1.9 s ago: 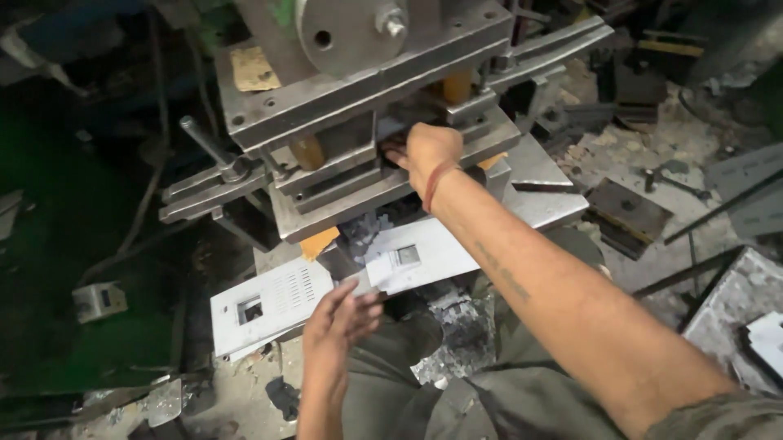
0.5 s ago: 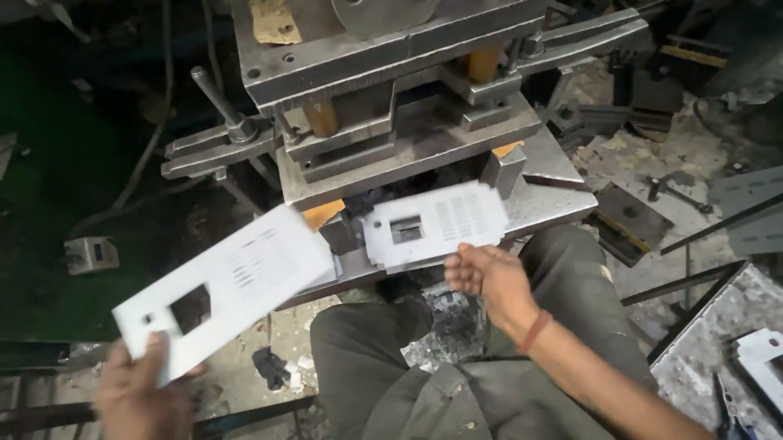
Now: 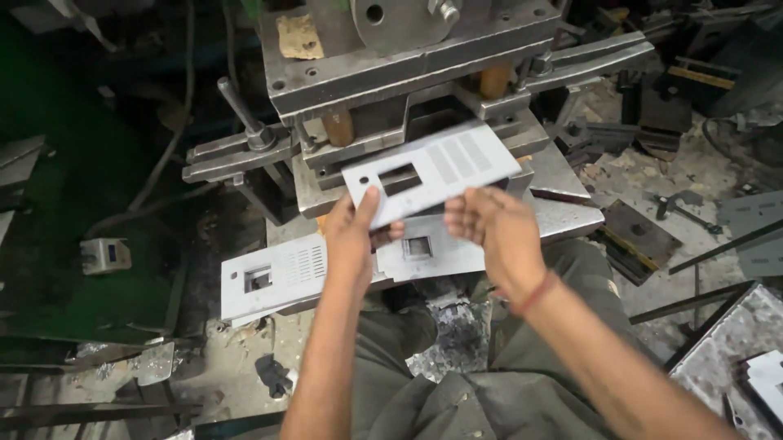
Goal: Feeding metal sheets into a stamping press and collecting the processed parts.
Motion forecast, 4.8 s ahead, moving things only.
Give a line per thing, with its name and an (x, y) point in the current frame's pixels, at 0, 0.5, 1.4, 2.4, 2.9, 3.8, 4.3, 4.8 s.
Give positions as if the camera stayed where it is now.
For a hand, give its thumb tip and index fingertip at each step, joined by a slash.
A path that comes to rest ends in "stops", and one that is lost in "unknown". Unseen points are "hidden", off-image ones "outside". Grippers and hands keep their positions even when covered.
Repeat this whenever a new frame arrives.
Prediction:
white slotted metal sheet: (431, 171) (423, 116) (434, 127) (439, 248) stops
white slotted metal sheet: (276, 276) (276, 276) (263, 271) (434, 159) (442, 107) (434, 110) (430, 119) (444, 115)
white slotted metal sheet: hidden hidden hidden (280, 275) (280, 275) (280, 275) (283, 272) (193, 300)
left hand: (370, 190)/(374, 191) (353, 249)/(364, 239) (220, 280)/(194, 290) (365, 190)/(375, 186) (362, 291)/(371, 275) (319, 309)/(324, 299) (244, 286)/(226, 296) (122, 345)/(129, 328)
right hand: (468, 188)/(458, 192) (440, 128)/(430, 128) (448, 133)/(430, 120) (467, 171)/(456, 174) (451, 132)/(443, 124) (445, 130)/(429, 124) (449, 129)/(436, 128) (454, 132)/(441, 126)

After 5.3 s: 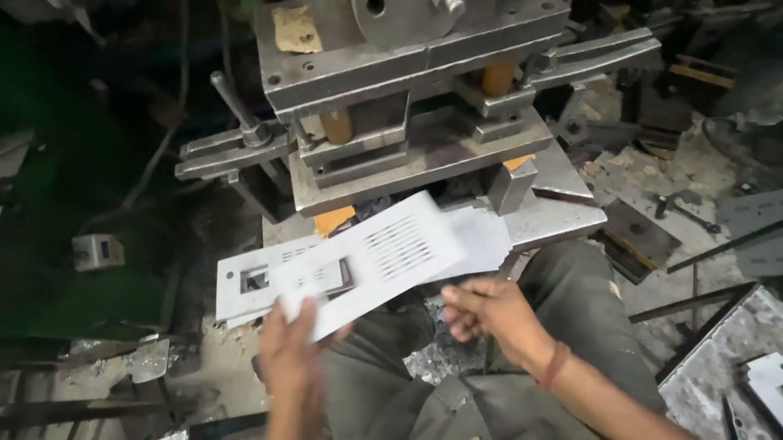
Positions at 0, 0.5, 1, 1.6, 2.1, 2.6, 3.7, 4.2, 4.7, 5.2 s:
white slotted metal sheet: (367, 263) (432, 139) (443, 113) (437, 117) (435, 192) (440, 246) (440, 246) (440, 246) (440, 246) hidden
white slotted metal sheet: (267, 276) (267, 276) (267, 276) (267, 276) (280, 276) (279, 286) (447, 104) (431, 116) (439, 114) (432, 244)
white slotted metal sheet: hidden hidden hidden hidden hidden hidden (283, 273) (281, 271) (206, 289) (379, 258)
left hand: (303, 303)/(305, 284) (372, 189)/(375, 180) (388, 296)/(394, 280) (244, 281)/(214, 282) (238, 288)/(216, 299) (203, 323)/(187, 317) (368, 309)/(371, 292) (243, 284)/(219, 293) (133, 308)/(139, 302) (313, 290)/(316, 270)
right hand: (451, 288)/(445, 298) (450, 143)/(442, 147) (451, 130)/(437, 126) (447, 128)/(430, 128) (461, 212)/(459, 231) (436, 309)/(427, 303) (442, 127)/(425, 124) (446, 125)/(427, 129) (447, 132)/(433, 128) (459, 278)/(454, 290)

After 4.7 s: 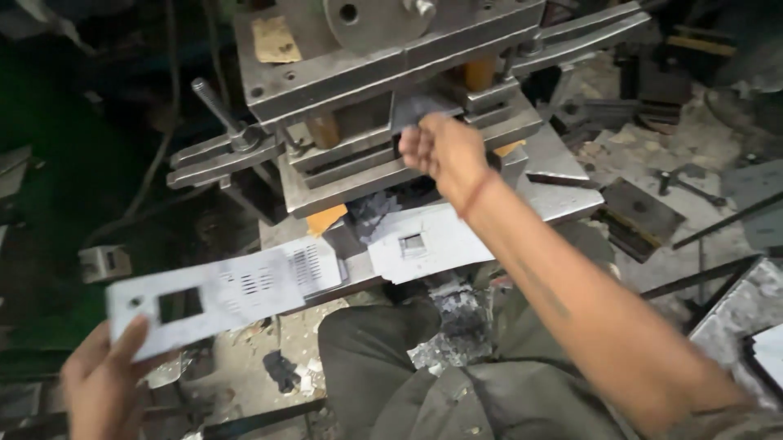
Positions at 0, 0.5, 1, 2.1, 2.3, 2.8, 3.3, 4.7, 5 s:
white slotted metal sheet: (422, 110) (427, 240) (427, 240) (427, 240) (427, 240) (427, 240) hidden hidden hidden
white slotted metal sheet: (208, 302) (374, 258) (435, 121) (415, 97) (418, 101) (412, 105) (430, 246) stops
white slotted metal sheet: (308, 265) (308, 265) (308, 265) (308, 265) (308, 265) (272, 276) (249, 281) (385, 221) (420, 147)
left hand: (137, 326)/(143, 320) (311, 296)/(313, 276) (361, 203)/(367, 193) (255, 291)/(252, 283) (243, 288)/(219, 294) (235, 292)/(218, 309) (200, 303)/(188, 303) (320, 270)/(313, 257) (359, 182)/(365, 184)
right hand: (433, 127)/(418, 125) (456, 273)/(452, 285) (424, 141)/(416, 148) (422, 122)/(407, 115) (428, 116)/(411, 123) (425, 113)/(412, 121) (467, 268)/(466, 288) (428, 263)/(415, 268) (454, 163)/(444, 163)

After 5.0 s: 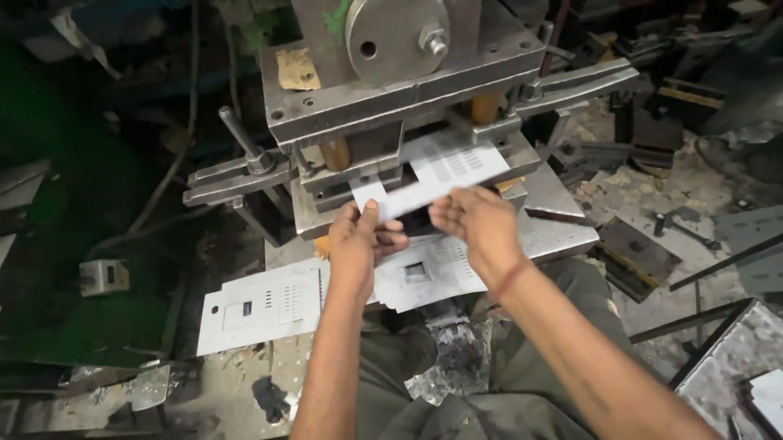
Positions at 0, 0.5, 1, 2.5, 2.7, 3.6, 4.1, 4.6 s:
white slotted metal sheet: (428, 175) (429, 134) (428, 135) (437, 269) (437, 269) (437, 269) (437, 269) hidden
white slotted metal sheet: (261, 312) (261, 312) (261, 312) (432, 166) (430, 137) (429, 146) (426, 185) (450, 263)
white slotted metal sheet: hidden hidden hidden (280, 300) (280, 300) (284, 293) (265, 297) (347, 275)
left hand: (370, 203)/(374, 206) (373, 303)/(379, 289) (247, 321)/(243, 308) (370, 206)/(377, 199) (370, 251)/(374, 238) (241, 309)/(228, 312) (224, 305)/(198, 317) (280, 311)/(275, 298)
right hand: (459, 191)/(450, 191) (434, 155)/(420, 148) (430, 153)/(417, 152) (456, 175)/(444, 177) (443, 153)/(430, 152) (445, 146)/(429, 155) (448, 187)/(445, 199) (448, 303)/(439, 302)

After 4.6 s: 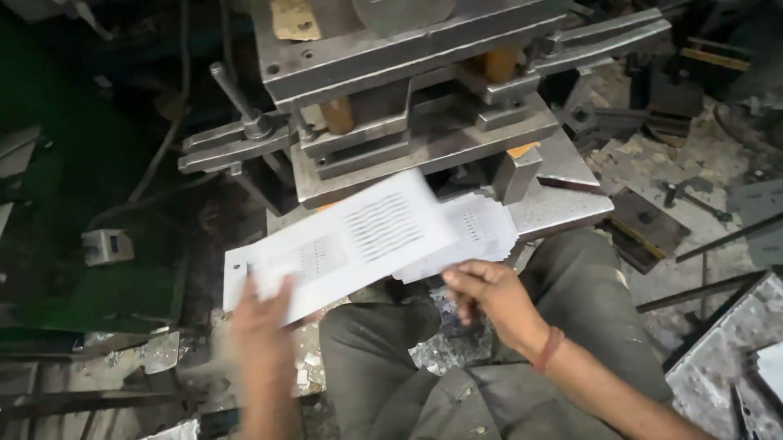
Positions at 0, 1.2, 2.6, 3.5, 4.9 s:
white slotted metal sheet: (349, 244) (436, 104) (438, 240) (438, 240) hidden
white slotted metal sheet: hidden (284, 261) (436, 144) (434, 101) (439, 239)
white slotted metal sheet: hidden hidden (279, 269) (279, 269) (441, 156)
left hand: (280, 281)/(275, 268) (253, 277)/(249, 267) (375, 174)/(381, 175) (236, 275)/(230, 264) (380, 179)/(377, 175)
right hand: (453, 273)/(445, 273) (442, 115)/(427, 114) (472, 162)/(462, 164) (441, 120)/(424, 117) (477, 171)/(467, 176)

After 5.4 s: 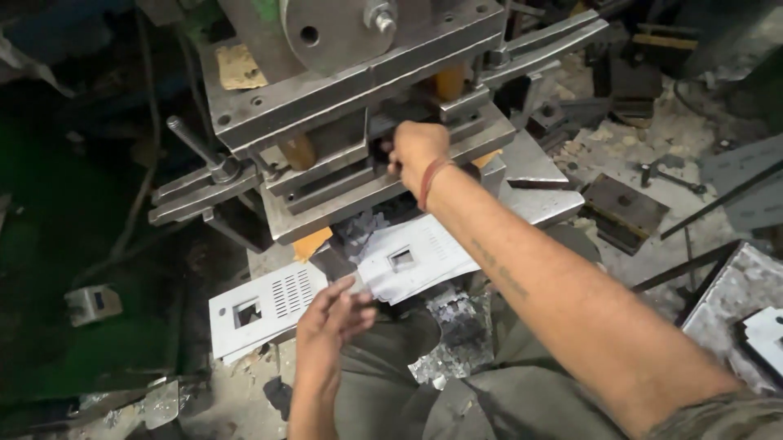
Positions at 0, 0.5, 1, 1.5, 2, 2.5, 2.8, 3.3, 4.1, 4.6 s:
white slotted metal sheet: (391, 126) (395, 124) (400, 120) (421, 255) (421, 255) (421, 255) (421, 255) (421, 255) hidden hidden
white slotted metal sheet: (268, 307) (268, 307) (272, 302) (186, 340) (399, 186) (398, 118) (394, 122) (397, 127) (427, 254) (427, 254)
white slotted metal sheet: hidden hidden hidden (267, 306) (267, 306) (267, 306) (267, 306) (274, 298) (229, 322) (268, 297)
left hand: (344, 296)/(352, 279) (236, 319)/(204, 320) (233, 318)/(217, 334) (127, 364)/(125, 358) (351, 210)/(355, 209) (342, 275)/(347, 258) (286, 316)/(283, 296) (238, 317)/(220, 332) (176, 342)/(153, 350) (235, 331)/(204, 340)
right hand: (408, 134)/(394, 134) (409, 136)/(393, 136) (411, 123)/(394, 133) (462, 271)/(459, 288) (441, 191)/(430, 198) (410, 134)/(398, 134) (405, 137)/(391, 137) (413, 129)/(396, 135) (448, 302)/(447, 318) (431, 330)/(429, 341)

